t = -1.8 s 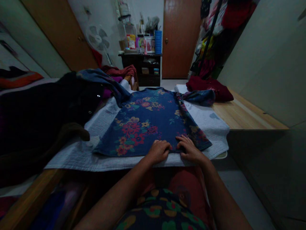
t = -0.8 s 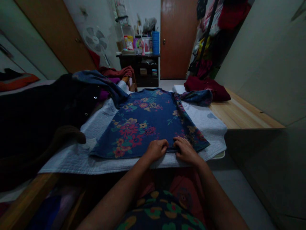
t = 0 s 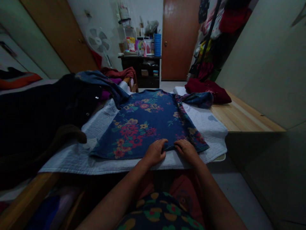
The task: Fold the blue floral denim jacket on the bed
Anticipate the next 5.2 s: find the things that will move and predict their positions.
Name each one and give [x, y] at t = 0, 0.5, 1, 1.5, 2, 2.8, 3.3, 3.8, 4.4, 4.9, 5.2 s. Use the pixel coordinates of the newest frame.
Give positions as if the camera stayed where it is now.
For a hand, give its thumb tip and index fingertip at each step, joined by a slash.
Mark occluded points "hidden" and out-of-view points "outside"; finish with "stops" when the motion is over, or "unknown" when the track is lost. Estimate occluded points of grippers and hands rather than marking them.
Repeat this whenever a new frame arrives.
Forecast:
left hand: [163, 152]/[168, 142] [163, 151]/[166, 147] [164, 152]/[166, 147] [160, 151]/[166, 144] [163, 151]/[164, 149] [160, 155]/[163, 156] [153, 156]/[161, 154] [156, 157]/[160, 154] [166, 156]/[169, 154] [169, 155]/[172, 155] [169, 156]/[172, 157]
right hand: [176, 146]/[173, 145] [174, 148]/[174, 147] [174, 148]/[170, 147] [173, 146]/[170, 146] [169, 149]/[167, 149] [185, 155]/[182, 155] [174, 154]/[172, 153] [174, 152]/[174, 153] [178, 154]/[176, 154] [180, 153]/[177, 155] [179, 154]/[177, 157]

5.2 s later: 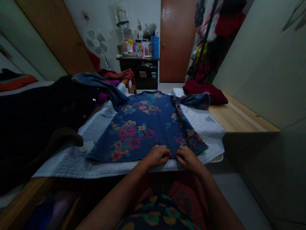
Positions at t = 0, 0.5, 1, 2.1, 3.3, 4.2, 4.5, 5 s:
left hand: [167, 158]/[170, 159] [168, 160]/[174, 158] [168, 157]/[170, 158] [142, 148]/[136, 138] [154, 143]/[155, 134] stops
right hand: [177, 156]/[175, 158] [175, 151]/[172, 143] [173, 143]/[168, 137] [163, 146]/[165, 137] [159, 139]/[156, 134] [169, 146]/[170, 136] [164, 139]/[162, 132] [161, 132]/[163, 125]

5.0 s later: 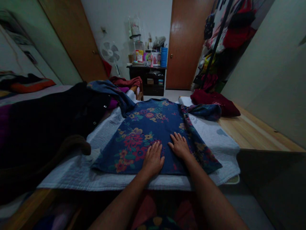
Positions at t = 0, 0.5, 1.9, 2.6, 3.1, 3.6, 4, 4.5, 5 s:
left hand: [162, 157]/[162, 145] [163, 157]/[163, 146] [164, 157]/[164, 147] [176, 155]/[176, 145] stops
right hand: [169, 143]/[171, 135] [174, 144]/[177, 137] [180, 162]/[182, 151] [185, 162]/[184, 153] [191, 165]/[189, 156] [208, 151]/[208, 149] [199, 155]/[196, 152] [185, 160]/[181, 158] [187, 156]/[184, 154]

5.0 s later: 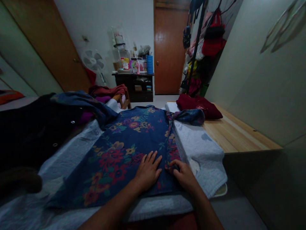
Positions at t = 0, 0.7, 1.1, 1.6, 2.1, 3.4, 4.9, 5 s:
left hand: [160, 169]/[162, 157] [171, 145]/[166, 139] [162, 142]/[162, 141] [150, 147]/[150, 142] [151, 154]/[151, 140] [159, 182]/[159, 163] [157, 143]/[157, 142] [158, 140]/[157, 140]
right hand: [171, 169]/[169, 167] [169, 172]/[165, 171] [165, 179]/[161, 177] [151, 187]/[147, 184] [159, 190]/[152, 184] [170, 185]/[167, 177] [164, 126]/[165, 125] unknown

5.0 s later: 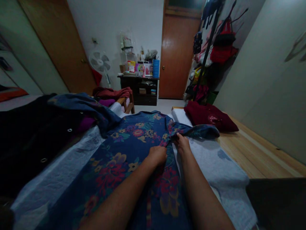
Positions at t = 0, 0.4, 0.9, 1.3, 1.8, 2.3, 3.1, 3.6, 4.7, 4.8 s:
blue floral denim jacket: [137, 157] [137, 155] [137, 152] stops
left hand: [167, 155]/[165, 154] [168, 145]/[168, 138] [161, 141]/[167, 138] [162, 142]/[167, 138] [158, 126]/[160, 125] [157, 133]/[157, 129] [131, 121]/[131, 118] [147, 134]/[146, 125] [146, 133]/[143, 132] [147, 130]/[145, 127]

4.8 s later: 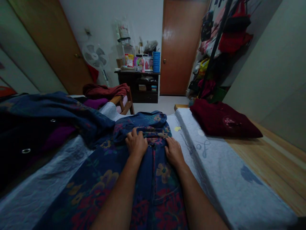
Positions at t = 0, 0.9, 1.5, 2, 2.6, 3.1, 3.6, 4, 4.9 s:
blue floral denim jacket: [130, 168] [136, 163] stops
left hand: [146, 138]/[143, 134] [166, 117]/[163, 116] [163, 118]/[161, 115] [162, 116]/[161, 114] [166, 117]/[167, 114] [167, 116]/[168, 113] [167, 117]/[169, 115] [173, 127]/[172, 124] [166, 122]/[165, 121]
right hand: [166, 147]/[165, 139] [165, 148]/[165, 139] [165, 147]/[166, 139] [165, 147]/[166, 139] [165, 148]/[166, 140] [174, 144]/[175, 140] [175, 146]/[174, 142] stops

